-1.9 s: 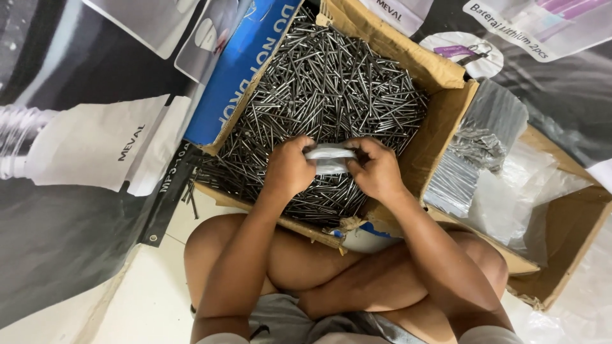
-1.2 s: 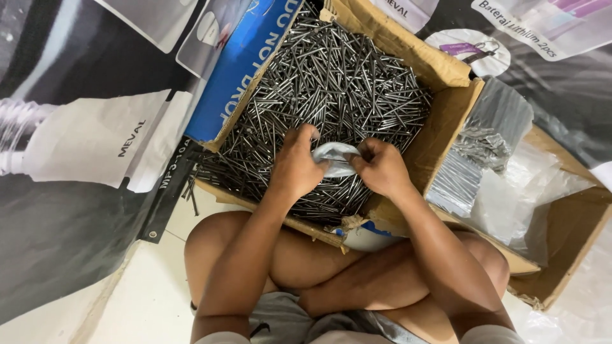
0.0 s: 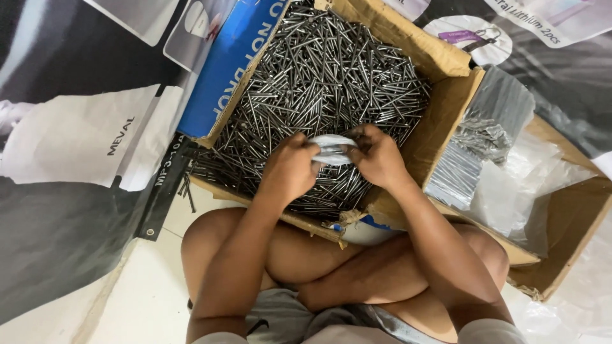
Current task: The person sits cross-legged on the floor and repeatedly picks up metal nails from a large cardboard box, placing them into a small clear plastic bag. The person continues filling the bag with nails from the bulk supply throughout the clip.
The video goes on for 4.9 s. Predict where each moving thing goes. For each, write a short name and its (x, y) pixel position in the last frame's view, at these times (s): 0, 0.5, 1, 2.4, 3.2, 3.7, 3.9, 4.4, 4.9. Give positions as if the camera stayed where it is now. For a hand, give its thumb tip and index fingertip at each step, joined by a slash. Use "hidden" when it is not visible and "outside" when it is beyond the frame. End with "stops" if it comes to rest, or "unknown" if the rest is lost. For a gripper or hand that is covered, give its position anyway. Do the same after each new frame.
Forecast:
small clear plastic bag: (332, 149) (325, 129) (322, 126) (344, 151) (343, 149) (333, 153) (332, 149) (327, 150) (337, 144)
small bunch of metal nails: hidden hidden (361, 168) (343, 157) hidden hidden hidden hidden hidden
left hand: (317, 171)/(317, 160) (315, 149)/(314, 136) (305, 139)/(307, 135) (333, 162)/(339, 165) (331, 170)/(333, 165) (316, 156)/(313, 144) (314, 152)/(310, 142) (324, 170)/(324, 149) (326, 161)/(330, 153)
right hand: (344, 149)/(347, 135) (358, 176)/(345, 170) (359, 172)/(353, 165) (349, 157)/(345, 159) (361, 145)/(359, 136) (353, 153)/(348, 139) (360, 153)/(357, 136) (350, 180)/(345, 174) (375, 152)/(374, 140)

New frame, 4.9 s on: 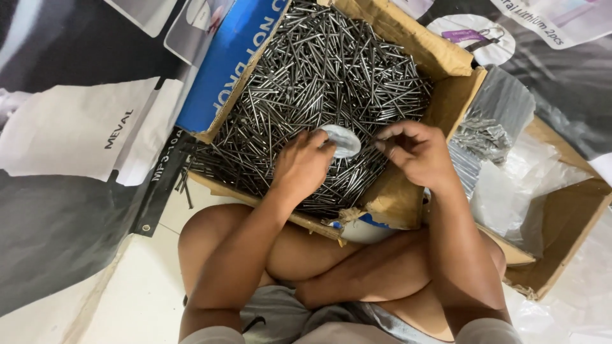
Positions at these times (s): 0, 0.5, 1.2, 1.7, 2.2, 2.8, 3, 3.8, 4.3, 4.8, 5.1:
small clear plastic bag: (339, 141) (350, 148) (342, 144) (346, 153) (339, 154) (336, 157) (335, 153) (343, 143) (336, 125) (328, 118) (326, 118)
small bunch of metal nails: (374, 140) (356, 144) (340, 156) hidden hidden hidden hidden hidden hidden hidden hidden
left hand: (327, 158)/(332, 150) (340, 156)/(342, 161) (335, 167)/(341, 167) (340, 166)/(335, 157) (327, 159)/(322, 151) (318, 160)/(316, 150) (319, 156)/(315, 146) (325, 163)/(337, 155) (325, 147)/(327, 138) (314, 132)/(320, 128) (312, 127)/(314, 124)
right hand: (378, 150)/(377, 138) (367, 146)/(372, 138) (345, 159)/(343, 154) (360, 159)/(363, 141) (354, 153)/(352, 141) (349, 159)/(348, 146) (353, 154)/(351, 141) (357, 145)/(357, 132) (350, 183)/(343, 175) (377, 171)/(369, 164) (376, 146)/(378, 108)

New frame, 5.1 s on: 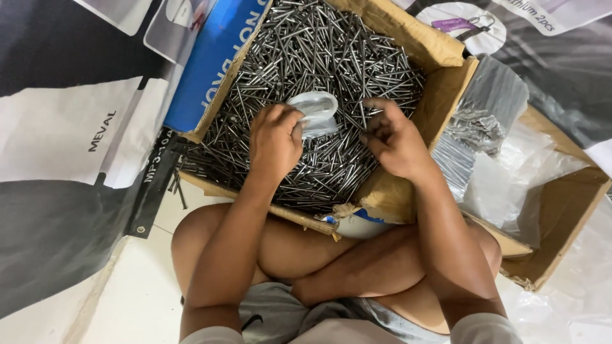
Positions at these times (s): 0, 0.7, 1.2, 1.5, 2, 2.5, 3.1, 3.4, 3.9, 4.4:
small clear plastic bag: (314, 114) (314, 112) (332, 119) (339, 129) (335, 126) (311, 104) (312, 105) (319, 105) (333, 125) (332, 122)
small bunch of metal nails: (358, 124) (365, 119) (381, 117) (375, 121) (347, 128) (363, 118) (350, 119) (355, 117) (335, 127) hidden
left hand: (300, 124)/(302, 121) (297, 119)/(301, 114) (315, 130)/(322, 130) (322, 143)/(329, 142) (321, 138)/(325, 135) (294, 117)/(294, 111) (299, 115)/(295, 110) (307, 122)/(310, 121) (319, 137)/(322, 136) (317, 134)/(320, 133)
right hand: (365, 141)/(365, 102) (366, 125)/(376, 109) (389, 118)/(403, 114) (387, 122)/(401, 116) (355, 133)/(360, 125) (366, 123)/(373, 118) (355, 125)/(358, 121) (376, 122)/(379, 118) (352, 133)/(357, 126) (349, 127)/(360, 113)

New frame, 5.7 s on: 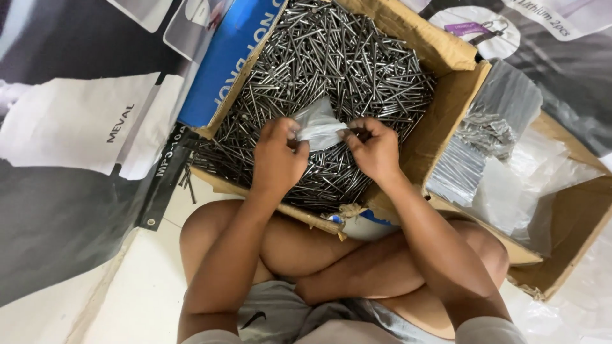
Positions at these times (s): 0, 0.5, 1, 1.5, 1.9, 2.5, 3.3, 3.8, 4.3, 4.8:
small clear plastic bag: (318, 126) (320, 164) (316, 166) (317, 157) (326, 158) (318, 157) (327, 158) (322, 152) (323, 166) (324, 159)
small bunch of metal nails: hidden hidden hidden hidden (376, 157) (322, 160) hidden hidden hidden hidden
left hand: (302, 143)/(295, 130) (302, 159)/(292, 147) (297, 164)/(287, 163) (302, 156)/(291, 156) (308, 156)/(298, 156) (307, 156)/(297, 156) (307, 155)/(300, 157) (303, 151)/(296, 153) (305, 160)/(296, 162) (308, 155)/(301, 151)
right hand: (344, 134)/(347, 127) (338, 170)/(344, 164) (350, 186)/(347, 171) (352, 178)/(353, 169) (408, 162)/(405, 150) (330, 166)/(327, 160) (416, 222)/(403, 208) (555, 141)/(548, 147) (390, 165)/(388, 155) (349, 154)/(343, 150)

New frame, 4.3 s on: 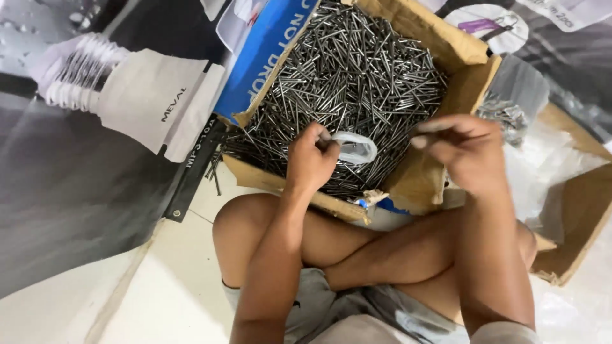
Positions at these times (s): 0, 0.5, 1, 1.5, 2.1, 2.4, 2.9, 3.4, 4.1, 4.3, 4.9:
small clear plastic bag: (354, 148) (354, 143) (351, 141) (351, 142) (353, 143) (354, 140) (352, 139) (351, 139) (349, 138) (349, 134) (346, 120)
small bunch of metal nails: hidden hidden hidden hidden hidden (390, 121) (382, 132) (361, 139) hidden hidden hidden
left hand: (337, 143)/(329, 145) (339, 139)/(332, 136) (333, 134)/(324, 132) (331, 136)/(323, 135) (335, 138)/(327, 136) (331, 133)/(322, 128) (333, 133)/(325, 128) (331, 133)/(326, 128) (327, 130)/(323, 129) (320, 127)/(323, 125) (338, 136)/(343, 132)
right hand: (422, 141)/(421, 131) (377, 138)/(372, 134) (364, 159)/(361, 150) (370, 157)/(371, 157) (377, 154)/(375, 151) (387, 125)/(386, 119) (399, 140)/(396, 129) (381, 148)/(374, 143) (371, 136)/(373, 122) (369, 139)/(368, 129) (393, 115)/(387, 112)

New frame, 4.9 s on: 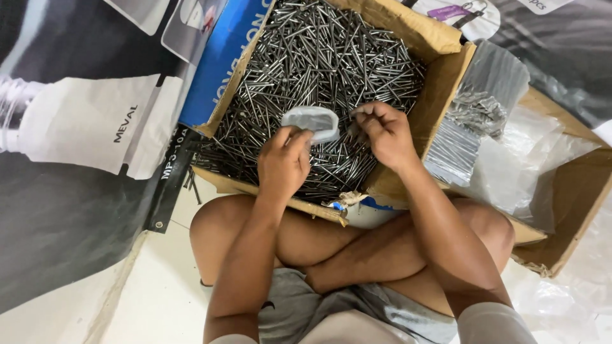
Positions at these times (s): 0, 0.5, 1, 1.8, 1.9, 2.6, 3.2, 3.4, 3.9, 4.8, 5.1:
small clear plastic bag: (311, 124) (314, 124) (313, 125) (335, 140) (329, 140) (327, 144) (325, 153) (323, 148) (318, 155) (324, 139) (320, 136)
small bunch of metal nails: hidden hidden (343, 153) (353, 136) (335, 141) hidden hidden hidden hidden hidden hidden
left hand: (304, 141)/(309, 137) (311, 141)/(312, 138) (310, 141)/(312, 137) (321, 150)/(327, 153) (321, 152)/(329, 154) (326, 160)/(325, 159) (319, 157)/(313, 146) (302, 147)/(299, 136) (304, 159)/(303, 150) (304, 139)/(291, 134) (302, 140)/(289, 135)
right hand: (359, 116)/(352, 114) (350, 159)/(345, 148) (342, 160)/(340, 155) (356, 137)/(355, 133) (342, 142)/(338, 133) (332, 153)/(329, 139) (342, 150)/(339, 136) (343, 151)/(342, 137) (335, 154)/(332, 140) (342, 133)/(345, 122) (338, 130)/(341, 119)

